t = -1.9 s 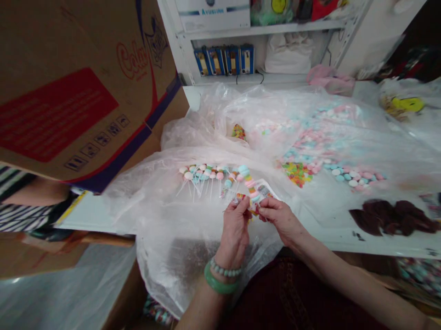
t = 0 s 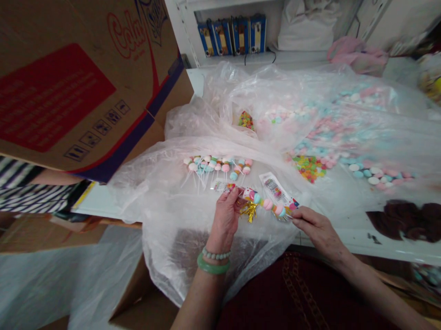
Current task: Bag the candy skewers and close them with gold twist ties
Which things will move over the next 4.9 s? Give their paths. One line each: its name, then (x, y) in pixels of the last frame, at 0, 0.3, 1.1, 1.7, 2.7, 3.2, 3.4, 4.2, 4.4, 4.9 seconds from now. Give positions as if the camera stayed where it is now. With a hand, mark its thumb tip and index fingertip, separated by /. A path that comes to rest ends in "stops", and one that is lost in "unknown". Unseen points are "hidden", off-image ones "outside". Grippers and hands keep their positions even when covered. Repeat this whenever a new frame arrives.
pastel marshmallow candy skewer: (268, 204) (269, 204) (269, 206) (271, 202) (273, 202) (276, 199) (274, 201) (274, 200) (273, 201) (273, 206)
clear printed candy bag: (236, 191) (234, 192) (237, 192) (241, 194) (242, 195) stops
right hand: (294, 221)/(292, 223) (294, 222)/(293, 225) (298, 222)/(293, 226) (298, 219)/(296, 223) (301, 218)/(297, 220) (307, 225)/(298, 217) (307, 224)/(298, 218) (303, 217)/(298, 217) (305, 221)/(297, 216) (306, 221)/(298, 219)

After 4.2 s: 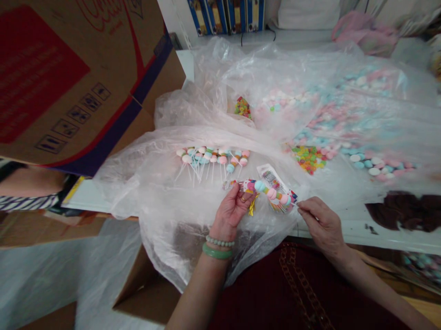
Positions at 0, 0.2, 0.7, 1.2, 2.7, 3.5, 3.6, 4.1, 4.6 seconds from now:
pastel marshmallow candy skewer: (271, 192) (271, 194) (270, 199) (271, 197) (257, 198) (251, 191) (251, 192) (247, 189) (241, 191)
left hand: (237, 184)/(240, 186) (237, 184)/(241, 185) (238, 183)/(240, 186) (241, 183)/(241, 186) (245, 183)/(248, 183) (248, 183)/(251, 186) (247, 183)/(250, 186) (240, 180)/(245, 184) (225, 178)/(235, 177)
right hand: (301, 210)/(295, 210) (303, 214)/(295, 209) (304, 213)/(295, 212) (299, 211)/(296, 214) (273, 214)/(277, 219) (270, 209)/(271, 211) (267, 210)/(271, 212) (260, 208)/(263, 209) (260, 211)/(261, 212)

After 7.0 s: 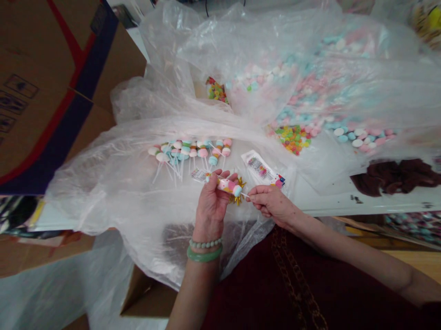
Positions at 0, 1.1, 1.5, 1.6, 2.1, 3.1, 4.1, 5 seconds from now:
pastel marshmallow candy skewer: (227, 186) (228, 185) (226, 186) (224, 187) (223, 188) (227, 181) (228, 185) (212, 187)
left hand: (215, 173)/(220, 173) (223, 175)/(227, 175) (218, 176)/(222, 174) (216, 176)/(220, 173) (212, 177)/(215, 172) (231, 176)/(231, 173) (246, 188)/(258, 184) (228, 185)/(239, 190)
right hand: (249, 200)/(249, 201) (249, 201)/(250, 200) (247, 202)/(246, 205) (245, 203)/(245, 208) (242, 209)/(241, 213) (253, 191)/(245, 180) (249, 197)/(252, 197) (233, 202)/(232, 203)

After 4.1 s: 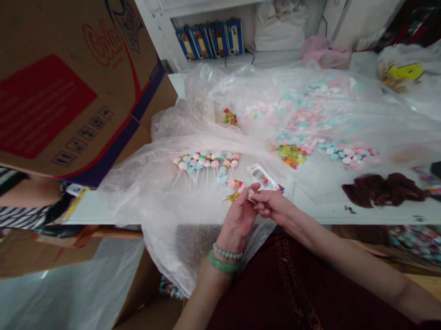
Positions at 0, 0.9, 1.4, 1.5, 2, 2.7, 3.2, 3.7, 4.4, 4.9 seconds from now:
pastel marshmallow candy skewer: (236, 185) (223, 187) (222, 194) (228, 191) (252, 180) (218, 181) (225, 181) (238, 180) (259, 207) (238, 165)
clear printed candy bag: (236, 185) (223, 187) (222, 194) (228, 191) (252, 180) (218, 181) (225, 181) (238, 180) (259, 207) (238, 165)
gold twist tie: hidden hidden hidden hidden hidden hidden (244, 185) (233, 194) (237, 186) (240, 177)
left hand: (250, 187)/(260, 186) (235, 186)/(244, 190) (241, 196)/(244, 191) (242, 199)/(243, 196) (247, 200)/(245, 199) (222, 195)/(221, 199) (229, 194)/(227, 199) (240, 191)/(239, 201) (248, 222)/(248, 225) (240, 188)/(245, 188)
right hand: (252, 196)/(255, 198) (239, 200)/(238, 202) (238, 199)/(240, 208) (240, 200)/(243, 207) (247, 183)/(252, 180) (247, 192)/(244, 194) (248, 186)/(248, 191) (245, 195)/(245, 201) (246, 220)/(249, 222) (241, 184)/(245, 190)

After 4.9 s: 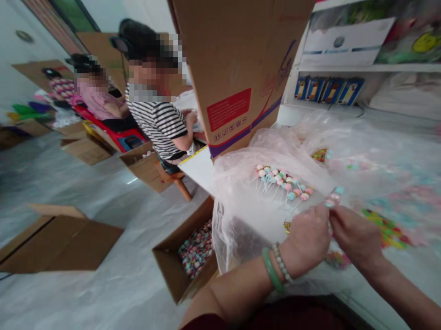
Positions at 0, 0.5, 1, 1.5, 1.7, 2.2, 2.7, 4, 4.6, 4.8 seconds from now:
pastel marshmallow candy skewer: (333, 199) (292, 239) (219, 212) hidden hidden hidden hidden hidden hidden hidden
clear printed candy bag: (333, 199) (292, 239) (220, 211) hidden hidden hidden hidden hidden hidden hidden
gold twist tie: (330, 211) (304, 224) (224, 207) hidden hidden hidden hidden hidden hidden hidden
clear printed candy bag: hidden hidden (337, 226) (334, 226) (336, 229) (314, 215) (284, 203) (301, 201) stops
pastel marshmallow candy skewer: hidden hidden hidden hidden hidden hidden (293, 182) (329, 229) (313, 224) (314, 223)
left hand: (327, 220)/(330, 223) (304, 228)/(307, 239) (222, 218)/(222, 215) (252, 193)/(248, 184) (311, 215)/(309, 216) (321, 217)/(318, 224) (283, 198)/(281, 207) (291, 196)/(293, 198) (298, 198)/(298, 200) (301, 202)/(300, 202)
right hand: (327, 217)/(327, 225) (308, 226)/(308, 231) (294, 228)/(291, 234) (348, 237)/(345, 236) (358, 236)/(352, 237) (315, 220)/(318, 228) (302, 188)/(301, 193) (349, 249)/(341, 249) (330, 249)/(329, 257) (332, 249)/(329, 254)

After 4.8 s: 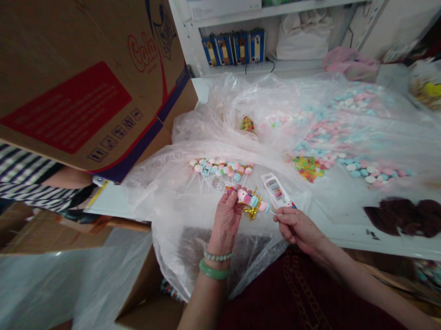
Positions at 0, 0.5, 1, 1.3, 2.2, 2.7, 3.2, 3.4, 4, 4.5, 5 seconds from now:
clear printed candy bag: (235, 193) (234, 195) (237, 193) (240, 192) (237, 191) (239, 192) (238, 194) (238, 194) (238, 192) (243, 193) (246, 194)
left hand: (237, 190)/(239, 188) (240, 193)/(239, 191) (243, 192)/(242, 191) (245, 192)/(243, 190) (239, 189)/(241, 190) (242, 189)/(243, 191) (243, 191)/(243, 193) (242, 191)/(243, 193) (244, 191)/(246, 193) (247, 191)/(249, 192) (245, 191)/(249, 192)
right hand: (276, 218)/(276, 223) (275, 218)/(276, 224) (272, 222)/(274, 228) (273, 220)/(275, 228) (269, 220)/(270, 223) (266, 225)/(268, 228) (270, 218)/(271, 223) (267, 220)/(270, 226) (270, 218)/(273, 220) (266, 217)/(267, 220) (267, 217)/(266, 218)

